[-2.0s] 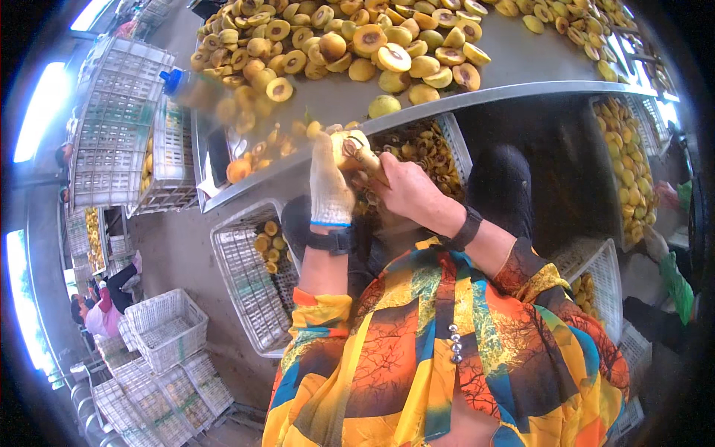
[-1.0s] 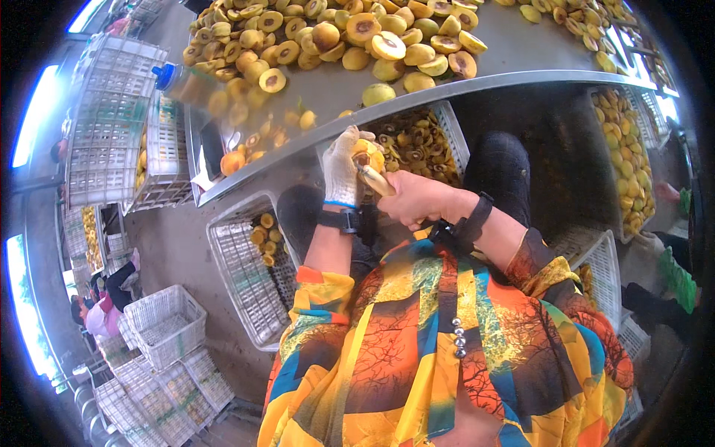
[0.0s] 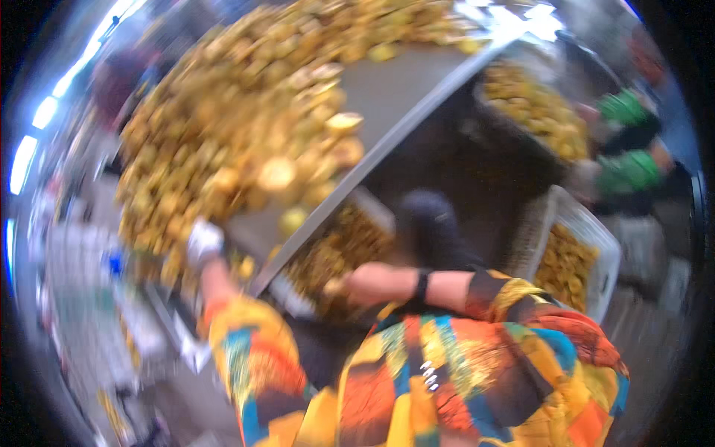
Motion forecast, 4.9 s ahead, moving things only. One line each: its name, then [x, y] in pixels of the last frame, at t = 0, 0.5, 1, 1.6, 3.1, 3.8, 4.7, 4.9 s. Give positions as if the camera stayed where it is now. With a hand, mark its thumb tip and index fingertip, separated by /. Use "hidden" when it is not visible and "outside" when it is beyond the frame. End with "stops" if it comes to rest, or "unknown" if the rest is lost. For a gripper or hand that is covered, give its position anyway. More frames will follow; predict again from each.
wooden-handled pitting knife: [336, 287] [305, 233] [318, 259] [332, 287] [361, 275] [323, 271] [328, 290] [332, 293]
yellow peach half: [225, 252] [250, 257] [313, 295] [316, 284] hidden hidden hidden hidden
greenish-yellow peach half: [294, 220] [294, 220] [294, 220] [294, 220] hidden [298, 272] [312, 272] [317, 274]
left hand: [210, 228]/[206, 227] [244, 250]/[235, 244] [285, 285]/[308, 270] [282, 279]/[298, 264] [299, 207]/[279, 209] [268, 273]/[281, 254] [283, 260]/[302, 259] [287, 260]/[306, 259]
right hand: [347, 296]/[353, 295] [300, 262]/[305, 229] [318, 283]/[330, 265] [349, 303]/[354, 288] [371, 291]/[378, 277] [335, 288]/[343, 275] [340, 306]/[341, 299] [343, 314]/[343, 308]

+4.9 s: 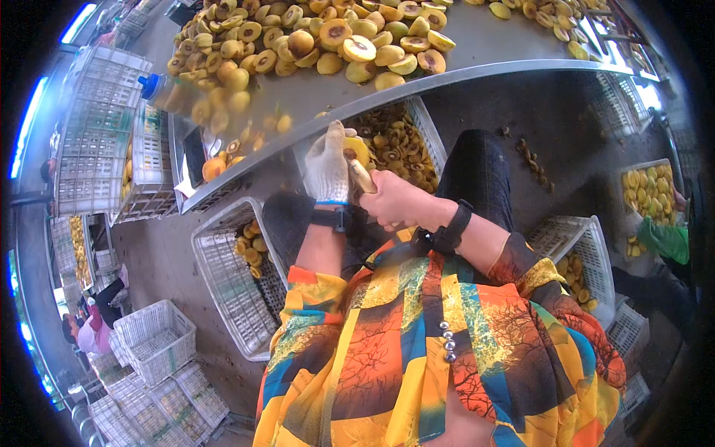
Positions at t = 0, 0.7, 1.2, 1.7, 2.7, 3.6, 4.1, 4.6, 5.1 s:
wooden-handled pitting knife: [362, 177] [362, 185] [393, 158] [393, 103] [355, 168] [348, 167] [389, 161] [380, 147] [354, 152]
greenish-yellow peach half: [354, 153] [230, 229] hidden hidden hidden hidden hidden hidden hidden
yellow peach half: [359, 48] [359, 48] [360, 47] [366, 116] [338, 147] [278, 163] hidden hidden hidden
pale yellow peach half: hidden hidden hidden hidden [322, 95] [322, 95] [322, 95] [319, 103] [337, 136]
left hand: [333, 124]/[350, 134] [209, 211]/[218, 213] [351, 45]/[338, 41] [346, 113]/[341, 102] [320, 118]/[338, 126] [261, 146]/[282, 143] [306, 91]/[294, 83] [297, 88]/[323, 90] [301, 121]/[332, 117]
right hand: [363, 203]/[366, 197] [371, 206]/[374, 198] [392, 181]/[404, 173] [372, 124]/[372, 115] [362, 190]/[369, 183] [360, 197]/[358, 199] [391, 181]/[403, 166] [382, 170]/[394, 156] [365, 176]/[372, 163]

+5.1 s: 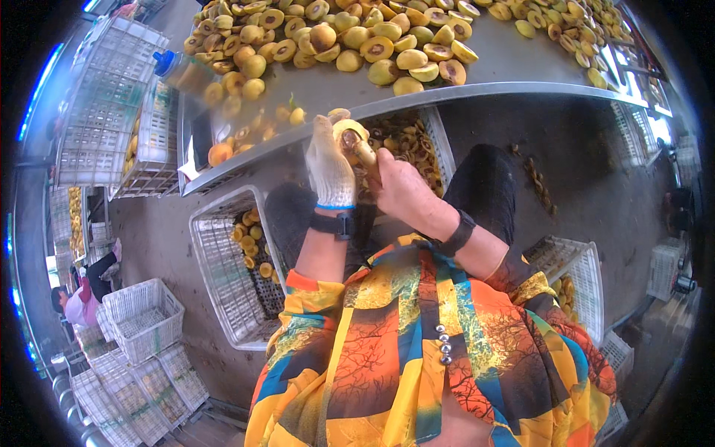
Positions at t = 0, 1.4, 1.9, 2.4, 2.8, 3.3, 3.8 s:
wooden-handled pitting knife: [365, 154] [362, 175] [367, 176] [349, 168] [341, 167] [357, 163] hidden
pale yellow peach half: [350, 136] [355, 148] [350, 146] [313, 151] [323, 147] [240, 207] hidden
left hand: [316, 117]/[347, 117] [337, 117]/[358, 128] [314, 126]/[344, 124] [279, 134]/[304, 129] [285, 131]/[315, 126] [214, 179]/[229, 176] [245, 176]/[251, 171]
right hand: [374, 180]/[382, 168] [369, 200]/[371, 194] [375, 207]/[368, 202] [352, 186]/[365, 180] [342, 188]/[347, 180] [383, 171]/[386, 168] [402, 72]/[398, 68]

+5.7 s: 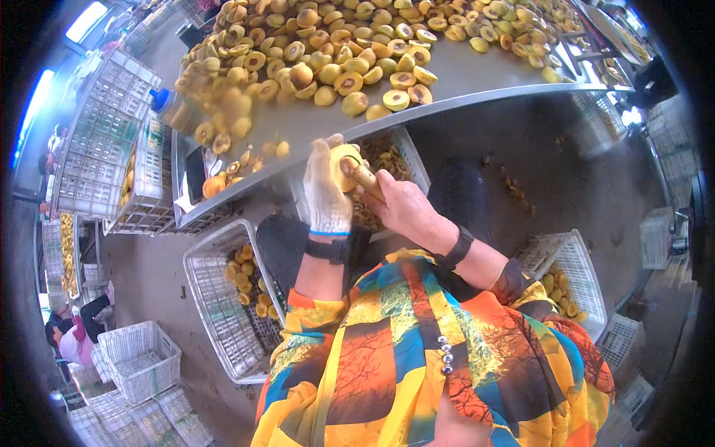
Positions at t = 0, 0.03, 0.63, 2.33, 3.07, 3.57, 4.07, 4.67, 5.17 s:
wooden-handled pitting knife: [365, 179] [364, 180] [345, 187] [355, 80] [359, 161] [352, 175] [363, 158] [375, 140] [369, 156]
greenish-yellow peach half: [355, 104] [355, 104] [355, 104] [337, 94] [330, 153] [338, 157] [320, 171] [347, 153] [349, 160]
left hand: [314, 145]/[339, 142] [313, 145]/[339, 143] [304, 144]/[321, 143] [262, 160]/[266, 150] [294, 143]/[314, 136] [306, 144]/[329, 141] [293, 138]/[331, 151] [322, 136]/[345, 141] [315, 138]/[345, 140]
right hand: [371, 200]/[381, 186] [370, 202]/[380, 187] [347, 210]/[352, 207] [344, 96]/[346, 104] [362, 177]/[373, 166] [360, 197]/[368, 187] [335, 190]/[350, 178] [358, 149]/[361, 155] [353, 162]/[356, 167]

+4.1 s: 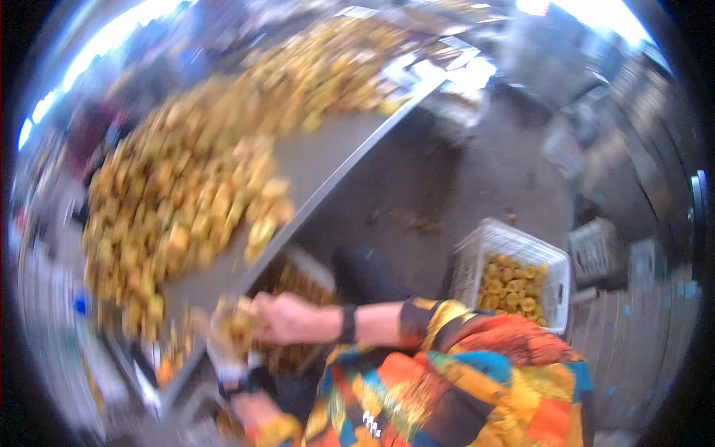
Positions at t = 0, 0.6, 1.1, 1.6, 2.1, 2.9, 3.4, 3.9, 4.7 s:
wooden-handled pitting knife: [265, 297] [269, 273] [271, 290] [272, 291] [270, 293] [262, 319] [262, 307] [261, 314] [283, 320]
greenish-yellow peach half: [238, 324] [257, 296] [263, 305] [262, 305] [257, 305] [244, 318] [255, 299] [263, 303] [204, 315]
left hand: [201, 311]/[238, 303] [222, 296]/[244, 285] [217, 304]/[243, 288] [231, 299]/[243, 286] [228, 298]/[246, 285] [212, 314]/[238, 297] [223, 292]/[238, 282] [229, 281]/[253, 287] [170, 311]/[194, 299]
right hand: [259, 335]/[265, 318] [257, 290]/[263, 293] [259, 304]/[265, 303] [259, 305]/[268, 305] [261, 304]/[273, 302] [268, 325]/[284, 322] [260, 308]/[276, 331] [260, 313]/[280, 338] [302, 332]/[301, 325]

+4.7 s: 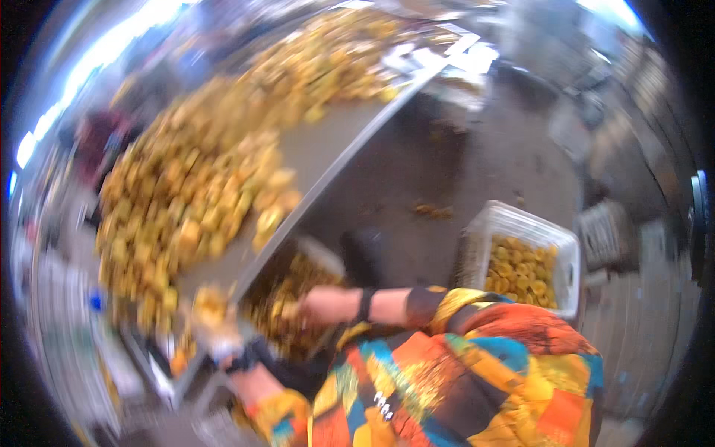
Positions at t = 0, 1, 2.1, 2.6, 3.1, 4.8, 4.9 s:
wooden-handled pitting knife: [290, 311] [249, 260] [253, 256] [262, 249] stops
left hand: [180, 305]/[203, 293] [168, 349]/[182, 342] [210, 317]/[203, 316] [212, 330]/[212, 332] [213, 317]/[214, 330] [127, 339]/[149, 357] [125, 296]/[144, 314]
right hand: [310, 321]/[309, 315] [254, 274]/[267, 262] [261, 252]/[259, 240] [328, 164]/[334, 160] [319, 183]/[327, 181] [554, 326]/[558, 333] [557, 332]/[559, 340]

